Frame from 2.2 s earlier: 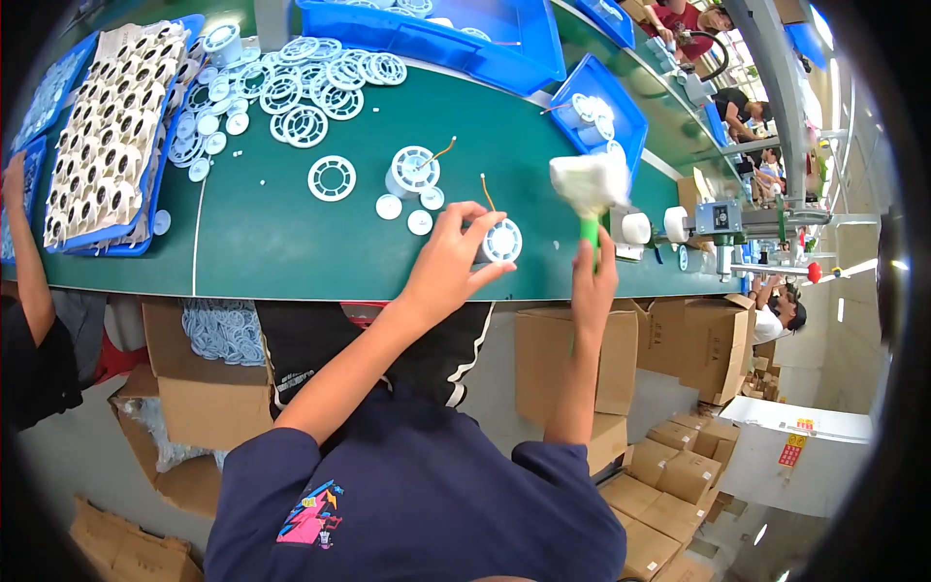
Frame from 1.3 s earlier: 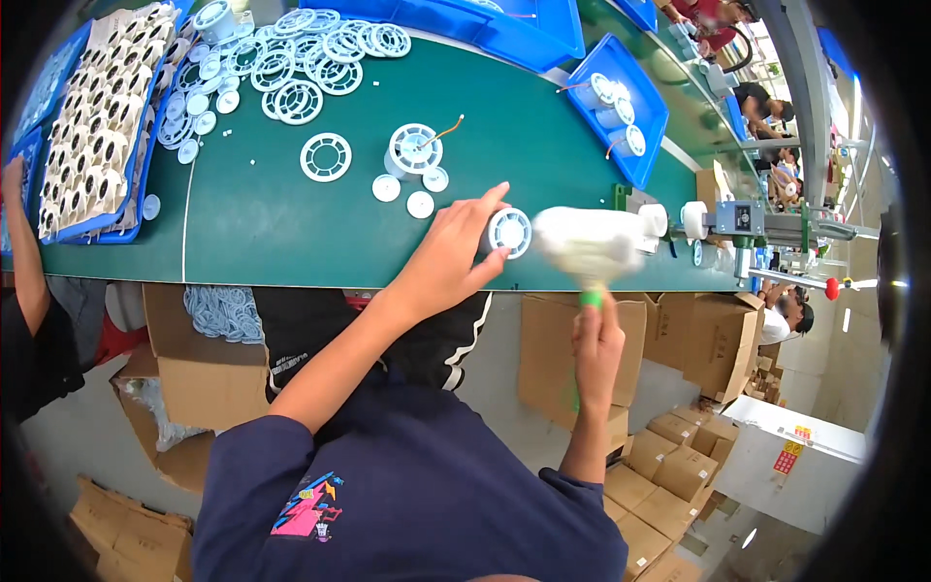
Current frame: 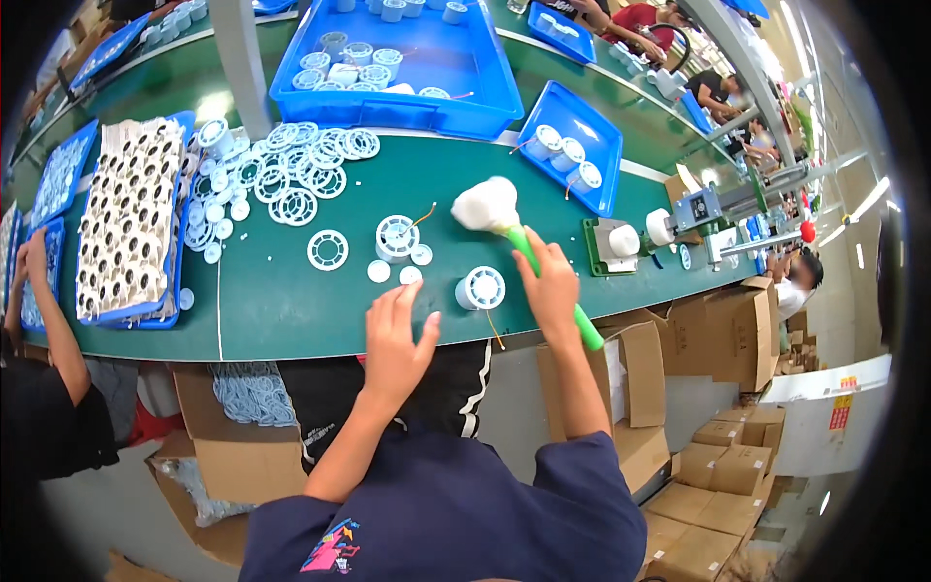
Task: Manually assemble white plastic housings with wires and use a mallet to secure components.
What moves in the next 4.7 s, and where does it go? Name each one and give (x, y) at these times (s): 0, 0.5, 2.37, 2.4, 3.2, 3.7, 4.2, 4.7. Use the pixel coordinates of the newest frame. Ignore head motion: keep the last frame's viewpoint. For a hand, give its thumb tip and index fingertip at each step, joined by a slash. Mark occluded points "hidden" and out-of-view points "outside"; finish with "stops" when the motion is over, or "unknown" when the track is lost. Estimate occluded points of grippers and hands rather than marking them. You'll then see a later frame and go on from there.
white plastic housing with wire: (482, 288) (577, 218) (596, 191) stops
white plastic housing with wire: (396, 239) (396, 239) (336, 330) (337, 330) (342, 328) (379, 328) (439, 302) (439, 302)
small white plastic gear disc: (420, 255) (420, 255) (409, 244) (411, 246) (343, 318) (385, 320) (445, 294) hidden
pale blue slotted plastic ring: (327, 250) (327, 250) (327, 250) (327, 250) (301, 245) (438, 263) (485, 282) (439, 300)
left hand: (433, 318)/(412, 278) (430, 311)/(432, 279) (359, 344)/(328, 299) (360, 345)/(328, 298) (368, 343)/(328, 297) (406, 345)/(374, 298) (453, 326)/(430, 273) (444, 324)/(422, 271)
right hand: (515, 253)/(526, 227) (562, 217)/(591, 194) (401, 245)/(404, 232) (403, 247)/(404, 234) (311, 274)/(319, 252) (457, 255)/(455, 263) (474, 302)/(492, 269) (431, 320)/(450, 281)

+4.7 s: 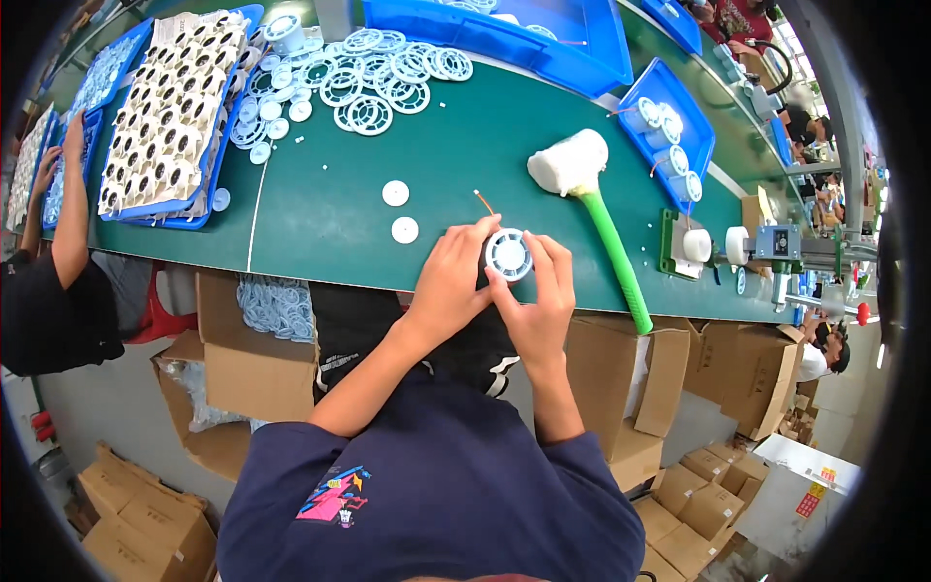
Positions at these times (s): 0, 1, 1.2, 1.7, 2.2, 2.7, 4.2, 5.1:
mallet with green handle and white wrapped head: (588, 194) (629, 209) (608, 263) (612, 257) (617, 250) (595, 223) (553, 193) (553, 193)
white plastic housing with wire: (508, 256) (516, 227) (513, 227) (509, 224) (509, 227) (518, 223) (645, 99) (651, 100)
white plastic housing with wire: hidden hidden hidden hidden hidden hidden outside (500, 4)
pale blue slotted plastic ring: (509, 253) (519, 226) (515, 226) (511, 222) (512, 227) (520, 223) hidden hidden
left hand: (503, 279)/(495, 217) (530, 254)/(524, 196) (527, 259)/(521, 198) (516, 246)/(501, 176) (520, 252)/(501, 180) (517, 252)/(496, 174) (386, 227)/(354, 189) (463, 14)/(484, 2)
right hand: (492, 271)/(524, 236) (619, 231)/(626, 211) (622, 276)/(611, 275) (618, 270)/(610, 278) (617, 265)/(618, 261) (586, 239)/(603, 207) (635, 92)/(648, 92) (638, 89)/(647, 90)

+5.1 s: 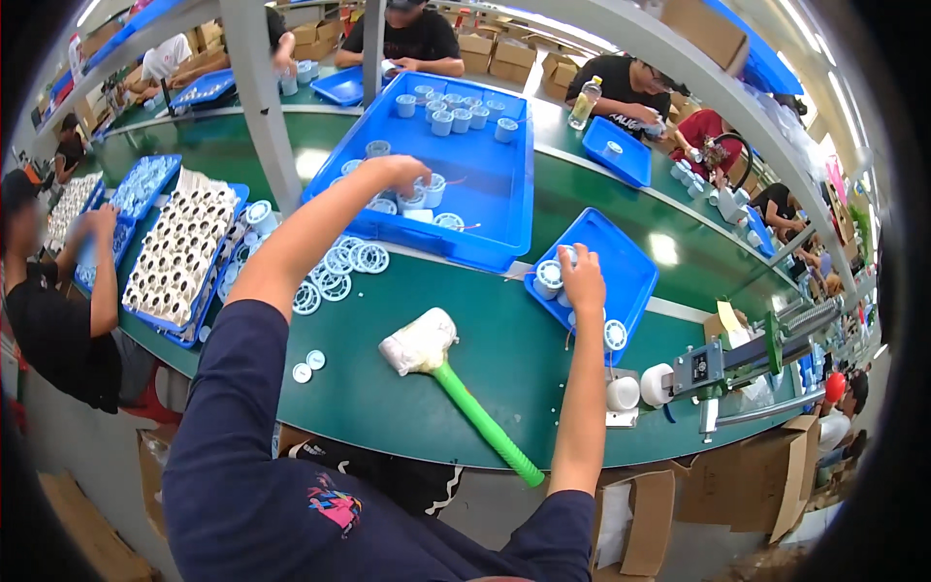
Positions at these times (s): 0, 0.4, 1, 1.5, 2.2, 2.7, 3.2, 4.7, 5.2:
white plastic housing with wire: (410, 195) (423, 183) (336, 347) (317, 339) (291, 327) (325, 429) (397, 433) (402, 428) (405, 431)
white plastic housing with wire: (448, 223) (448, 223) (447, 203) (365, 363) (348, 360) stops
white plastic housing with wire: (432, 189) (443, 164) (370, 323) stops
small white plastic gear disc: (301, 372) (301, 372) (301, 372) (301, 372) (359, 399) (401, 415) (428, 423) hidden hidden
pale blue slotted plastic ring: hidden hidden hidden hidden (307, 297) (307, 297) (307, 297) (307, 297) (288, 292)
left hand: (404, 201)/(426, 186) (423, 179)/(440, 164) (358, 329)/(373, 319) (345, 334)/(360, 309) (310, 354)/(300, 312) (346, 456)/(326, 404) (402, 457)/(413, 425) (415, 447)/(410, 404) (422, 448)/(414, 407)
right hand: (562, 248)/(578, 245) (496, 220)/(499, 214) (470, 213)/(472, 196) (380, 365)/(393, 350) (307, 399)/(309, 379) (422, 414)/(417, 410) (435, 434)/(441, 422) (312, 317)/(320, 302) (286, 311)/(293, 297)

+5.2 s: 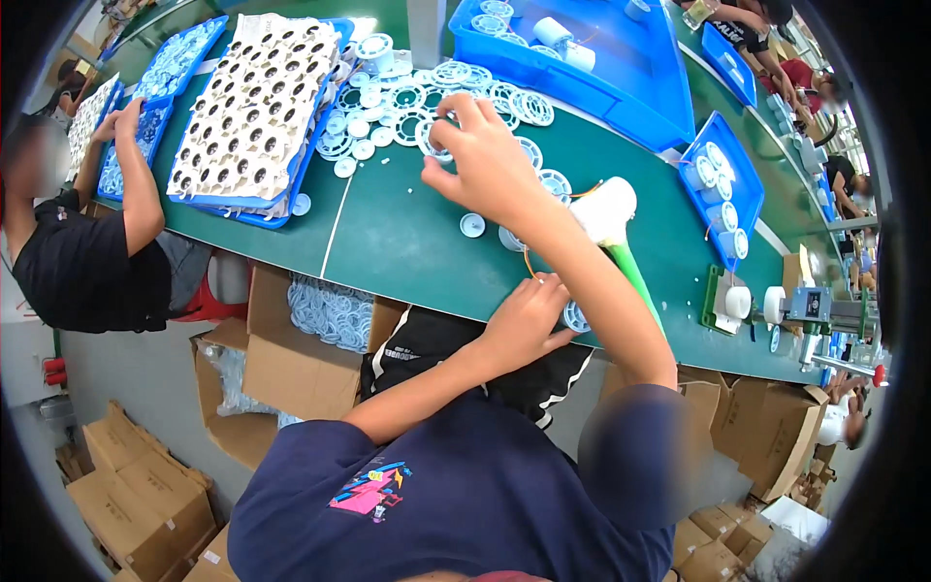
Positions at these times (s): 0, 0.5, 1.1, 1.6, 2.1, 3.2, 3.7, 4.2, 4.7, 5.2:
mallet with green handle and white wrapped head: (617, 246) (617, 246) (617, 246) (617, 246) (617, 246) (617, 246) (608, 237) (664, 357) (665, 345) (677, 337)
white plastic housing with wire: (577, 313) (585, 307) (591, 306) (590, 309) (596, 311) (605, 306) (612, 308) (605, 300) (597, 293) (597, 289)
pale blue slotted plastic ring: (435, 140) (608, 309) (579, 308) (577, 313) (582, 312) (581, 298) (587, 298) (593, 302) (599, 296) (597, 292)
left hand: (571, 330)/(574, 284) (567, 331)/(573, 286) (568, 325)/(568, 285) (568, 333)/(566, 287) (585, 336)/(581, 286) (569, 322)/(580, 270) (576, 325)/(594, 270) (581, 330)/(606, 272) (591, 321)/(605, 255) (592, 319)/(599, 252)
right hand: (434, 163)/(443, 146) (578, 312)/(621, 278) (556, 318)/(595, 289) (546, 311)/(594, 300) (550, 314)/(596, 300) (693, 557)/(708, 578) (601, 256)/(620, 235) (667, 365)/(650, 367) (673, 355)/(655, 353) (674, 347)/(659, 350)

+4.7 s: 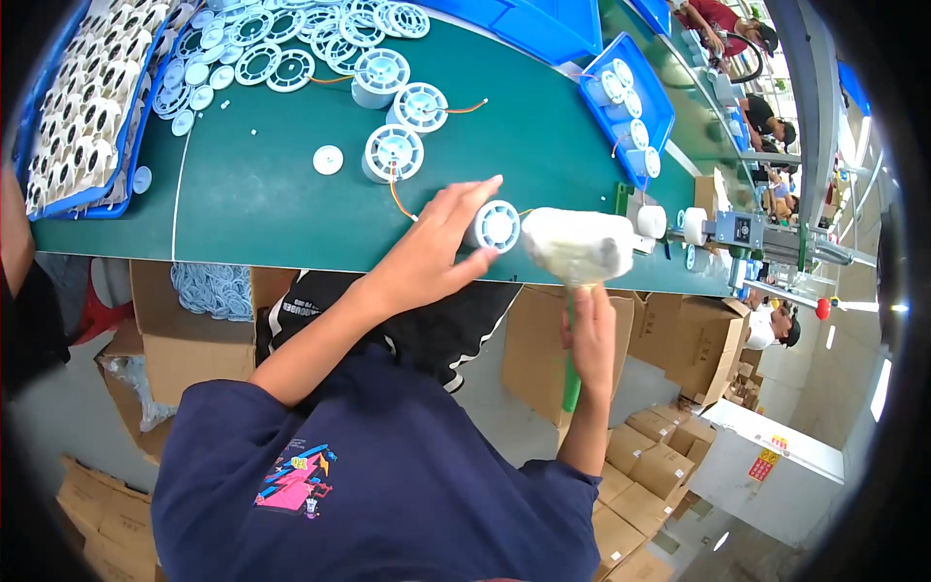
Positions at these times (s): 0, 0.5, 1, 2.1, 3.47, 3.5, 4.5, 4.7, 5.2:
mallet with green handle and white wrapped head: (580, 276) (594, 268) (608, 219) (535, 171) stops
white plastic housing with wire: (495, 227) (494, 223) (496, 225) (582, 184) (655, 133) stops
white plastic housing with wire: (393, 154) (393, 154) (393, 154) (408, 184) (424, 209) (423, 209) (416, 190) (414, 190) (422, 187)
small white plastic gear disc: (327, 160) (327, 160) (327, 160) (327, 160) (322, 153) (323, 148) (425, 190) (423, 191) (431, 189)
left hand: (490, 255)/(500, 180) (490, 253)/(493, 176) (480, 245)/(478, 165) (417, 208)/(404, 152) (413, 233)/(409, 190) (411, 231)/(409, 190) (412, 222)/(405, 163) (410, 221)/(404, 164) (405, 221)/(389, 163)
right hand: (589, 285)/(568, 283) (590, 276)/(572, 280) (591, 231)/(581, 228) (548, 183)/(583, 159) (320, 165)/(318, 134) (319, 155)/(318, 126) (410, 208)/(423, 194) (412, 209)/(425, 195) (418, 206)/(432, 195)

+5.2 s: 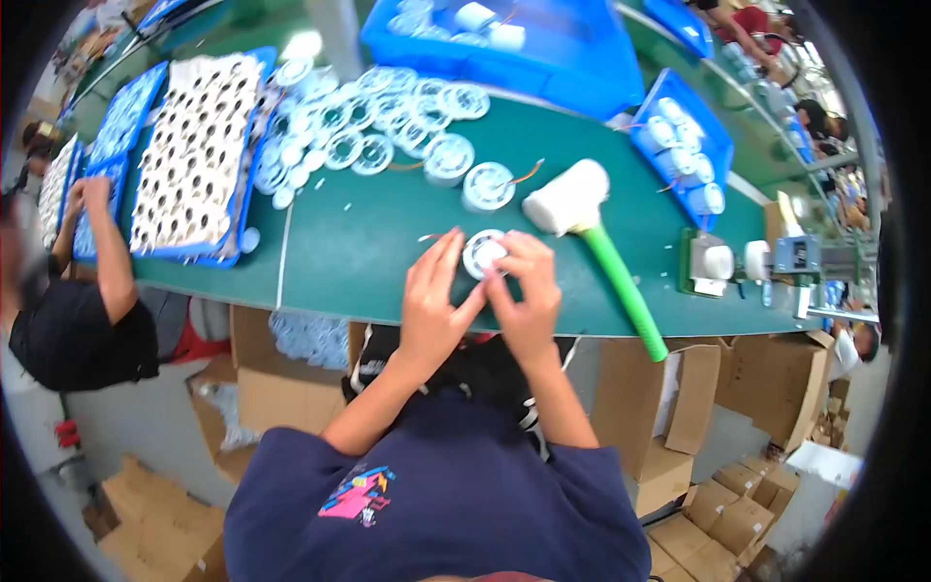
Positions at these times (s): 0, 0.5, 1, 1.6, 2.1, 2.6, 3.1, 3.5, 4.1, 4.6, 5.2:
mallet with green handle and white wrapped head: (589, 228) (589, 228) (589, 228) (589, 228) (589, 228) (589, 228) (609, 234) (611, 299) (621, 280) (624, 245) (591, 224)
white plastic housing with wire: (486, 255) (494, 257) (492, 260) (490, 264) (483, 267) (488, 268) (497, 264) (499, 260) (507, 262) stops
pale blue slotted plastic ring: (371, 154) (371, 154) (370, 158) (495, 233) (479, 265) (488, 267) (498, 263) (500, 259) (508, 261) stops
left hand: (476, 285)/(456, 236) (504, 279)/(476, 234) (501, 283)/(479, 253) (502, 291)/(474, 234) (487, 295)/(462, 228) (498, 296)/(475, 237) (508, 293)/(499, 237) (501, 289)/(477, 209) (508, 292)/(488, 217) (507, 292)/(489, 218) (504, 295)/(494, 244)
right hand: (485, 271)/(495, 261) (480, 274)/(489, 256) (374, 185)/(383, 162) (502, 264)/(507, 243) (487, 293)/(481, 229) (485, 301)/(483, 235) (601, 252)/(617, 226) (589, 310)/(598, 276) (604, 293)/(609, 266) (603, 264)/(607, 234) (589, 240)/(610, 205)

